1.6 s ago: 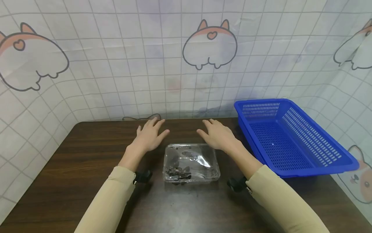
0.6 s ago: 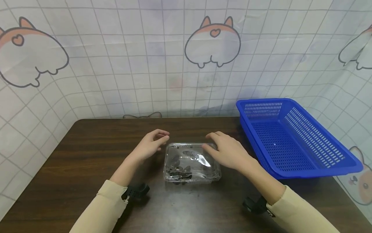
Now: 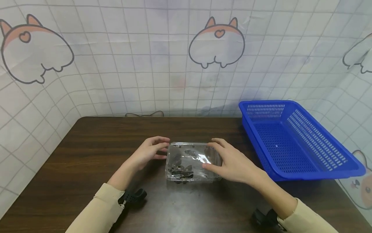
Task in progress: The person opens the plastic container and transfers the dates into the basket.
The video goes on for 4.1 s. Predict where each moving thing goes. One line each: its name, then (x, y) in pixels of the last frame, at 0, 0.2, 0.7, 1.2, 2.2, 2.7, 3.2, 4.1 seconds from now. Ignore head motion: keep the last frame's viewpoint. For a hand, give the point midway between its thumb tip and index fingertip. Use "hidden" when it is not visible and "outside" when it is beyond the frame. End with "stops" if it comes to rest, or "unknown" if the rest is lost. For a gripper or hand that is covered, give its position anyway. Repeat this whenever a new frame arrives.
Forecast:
left hand: (168, 141) (169, 144) (170, 148) (171, 150) (171, 147) stops
right hand: (203, 153) (203, 159) (204, 162) (203, 159) stops

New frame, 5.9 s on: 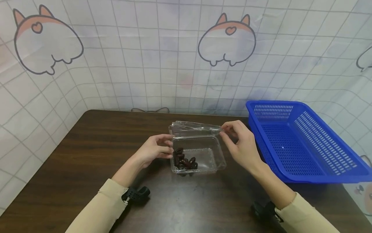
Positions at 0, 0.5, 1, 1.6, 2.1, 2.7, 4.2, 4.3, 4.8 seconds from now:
right hand: (219, 130) (219, 122) (218, 113) (217, 112) (215, 120) (214, 128) (199, 146) (198, 148) (196, 155)

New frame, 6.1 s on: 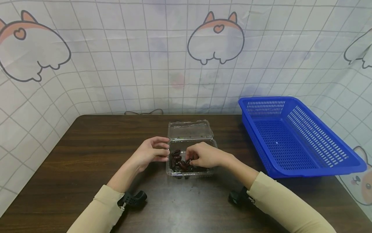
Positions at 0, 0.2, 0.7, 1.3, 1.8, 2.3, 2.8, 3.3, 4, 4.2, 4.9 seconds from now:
dark red date: (188, 162) (188, 161) (188, 159) (190, 149) (197, 144) (205, 143) (222, 142) (243, 141) (268, 138) (274, 139) (279, 139)
right hand: (188, 160) (188, 160) (187, 158) (189, 148) (197, 143) (205, 142) (221, 141) (241, 140) (266, 138) (270, 139) (277, 138)

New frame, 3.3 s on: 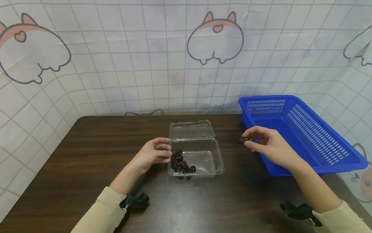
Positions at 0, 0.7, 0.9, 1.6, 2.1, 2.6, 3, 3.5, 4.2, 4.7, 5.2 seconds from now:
dark red date: (244, 140) (268, 137) (274, 137) (280, 138) (276, 137) (277, 138) (277, 139) (278, 144) hidden hidden hidden
right hand: (242, 139) (266, 137) (271, 138) (278, 137) (274, 136) (274, 137) (274, 137) (274, 142) (266, 141) (243, 141) (220, 148)

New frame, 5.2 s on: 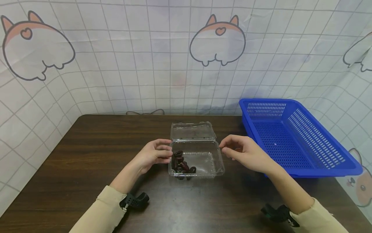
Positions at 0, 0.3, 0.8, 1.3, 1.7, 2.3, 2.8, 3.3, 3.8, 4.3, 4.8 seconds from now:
dark red date: (185, 167) (185, 167) (185, 167) (185, 167) (185, 167) (185, 166) (185, 165) (186, 164) (186, 159) (191, 156) (197, 153)
right hand: (220, 148) (210, 150) (199, 154) (192, 157) (189, 159) (185, 164) (185, 164) (185, 162) (187, 157) (191, 154) (196, 152)

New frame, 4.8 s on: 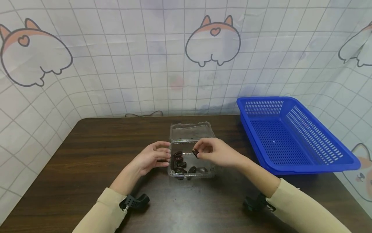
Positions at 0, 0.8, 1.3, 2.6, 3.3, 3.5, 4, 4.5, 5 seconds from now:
dark red date: (196, 153) (207, 146) (215, 143) (235, 136) (244, 134) (245, 134) (249, 134) (253, 134) (261, 136)
right hand: (195, 152) (205, 145) (213, 142) (232, 135) (241, 134) (242, 134) (246, 133) (251, 133) (259, 134)

